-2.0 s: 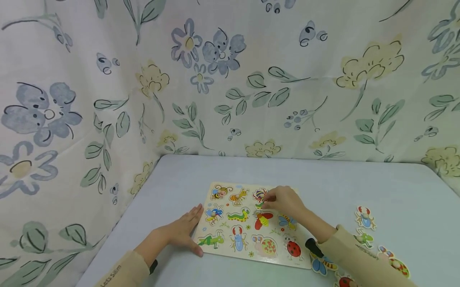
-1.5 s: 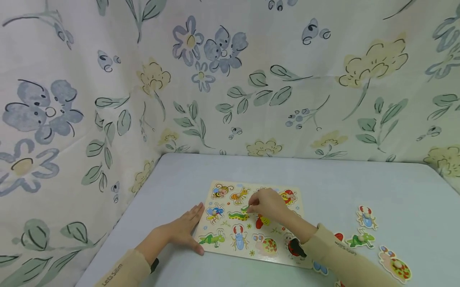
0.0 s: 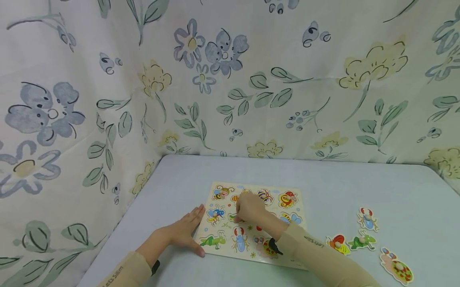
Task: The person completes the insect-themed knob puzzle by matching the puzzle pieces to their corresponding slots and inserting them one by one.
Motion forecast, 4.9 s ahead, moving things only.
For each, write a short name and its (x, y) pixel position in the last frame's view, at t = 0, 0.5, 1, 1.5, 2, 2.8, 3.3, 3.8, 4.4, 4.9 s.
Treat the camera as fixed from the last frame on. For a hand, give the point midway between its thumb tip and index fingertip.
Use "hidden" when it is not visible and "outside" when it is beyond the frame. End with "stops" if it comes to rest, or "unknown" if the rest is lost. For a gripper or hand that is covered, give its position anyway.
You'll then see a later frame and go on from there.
red-winged moth puzzle piece: (339, 245) (339, 245) (339, 245) (339, 245) (339, 245) (339, 245) (339, 245) (339, 245) (339, 245) (340, 254)
right hand: (235, 221) (235, 221) (244, 220) (267, 218) (280, 224) (307, 231) (325, 232) (330, 236) (333, 243) (334, 248)

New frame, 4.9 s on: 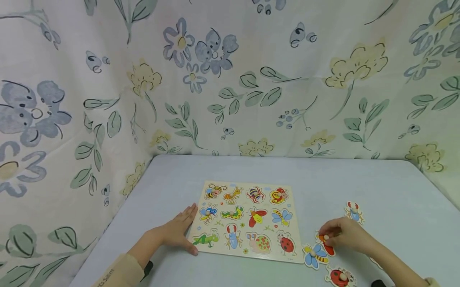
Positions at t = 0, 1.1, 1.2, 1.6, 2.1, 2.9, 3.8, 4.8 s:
red-winged moth puzzle piece: (327, 243) (326, 241) (325, 240) (316, 235) (305, 233) (289, 225) (276, 216) (260, 219)
right hand: (323, 241) (325, 239) (324, 239) (315, 234) (303, 232) (288, 225) (275, 215) (257, 218)

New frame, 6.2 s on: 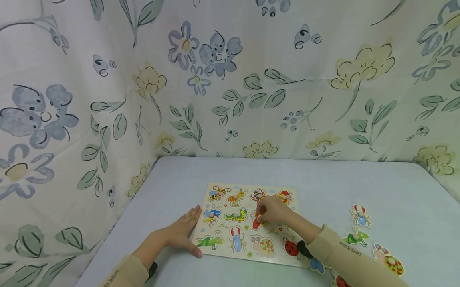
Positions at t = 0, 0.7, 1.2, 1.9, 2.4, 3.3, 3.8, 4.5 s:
blue butterfly puzzle piece: (318, 265) (318, 265) (318, 265) (318, 265) (318, 265) (320, 262) (319, 256) (313, 247)
right hand: (258, 221) (267, 217) (283, 226) (307, 248) (316, 264) (317, 265) (317, 259) (310, 248)

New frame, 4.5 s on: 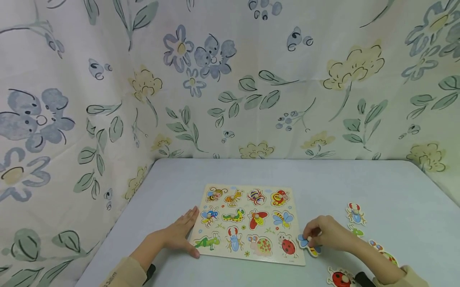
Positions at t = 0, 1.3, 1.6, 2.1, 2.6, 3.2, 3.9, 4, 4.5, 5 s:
blue butterfly puzzle piece: (308, 244) (292, 228) (288, 226) (283, 222) stops
right hand: (306, 246) (296, 228) (293, 227) (288, 223) (282, 222) (282, 222) (281, 223) (282, 223) (282, 223) (299, 218)

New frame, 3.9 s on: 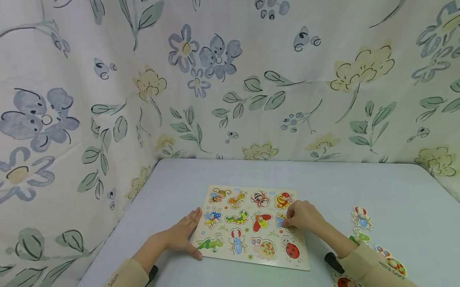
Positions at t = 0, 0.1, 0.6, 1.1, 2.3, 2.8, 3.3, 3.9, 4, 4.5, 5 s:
green grasshopper puzzle piece: (362, 238) (362, 238) (362, 238) (362, 238) (362, 238) (355, 243) (356, 244) (340, 237) (335, 237) (312, 243) (298, 250)
right hand: (286, 226) (286, 226) (286, 226) (303, 221) (351, 237) (352, 241) (353, 241) (338, 237) (332, 238) (310, 243) (299, 250)

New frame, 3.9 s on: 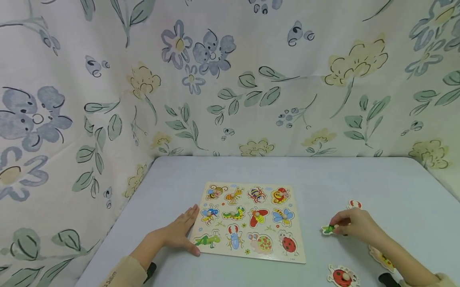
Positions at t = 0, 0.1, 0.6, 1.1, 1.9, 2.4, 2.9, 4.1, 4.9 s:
green grasshopper puzzle piece: (331, 230) (326, 230) (304, 236) (292, 242) (266, 236) (251, 238) (238, 239) (201, 240) (200, 241)
right hand: (333, 231) (328, 232) (306, 237) (295, 244) (271, 240) (255, 242) (241, 242) (204, 244) (201, 245)

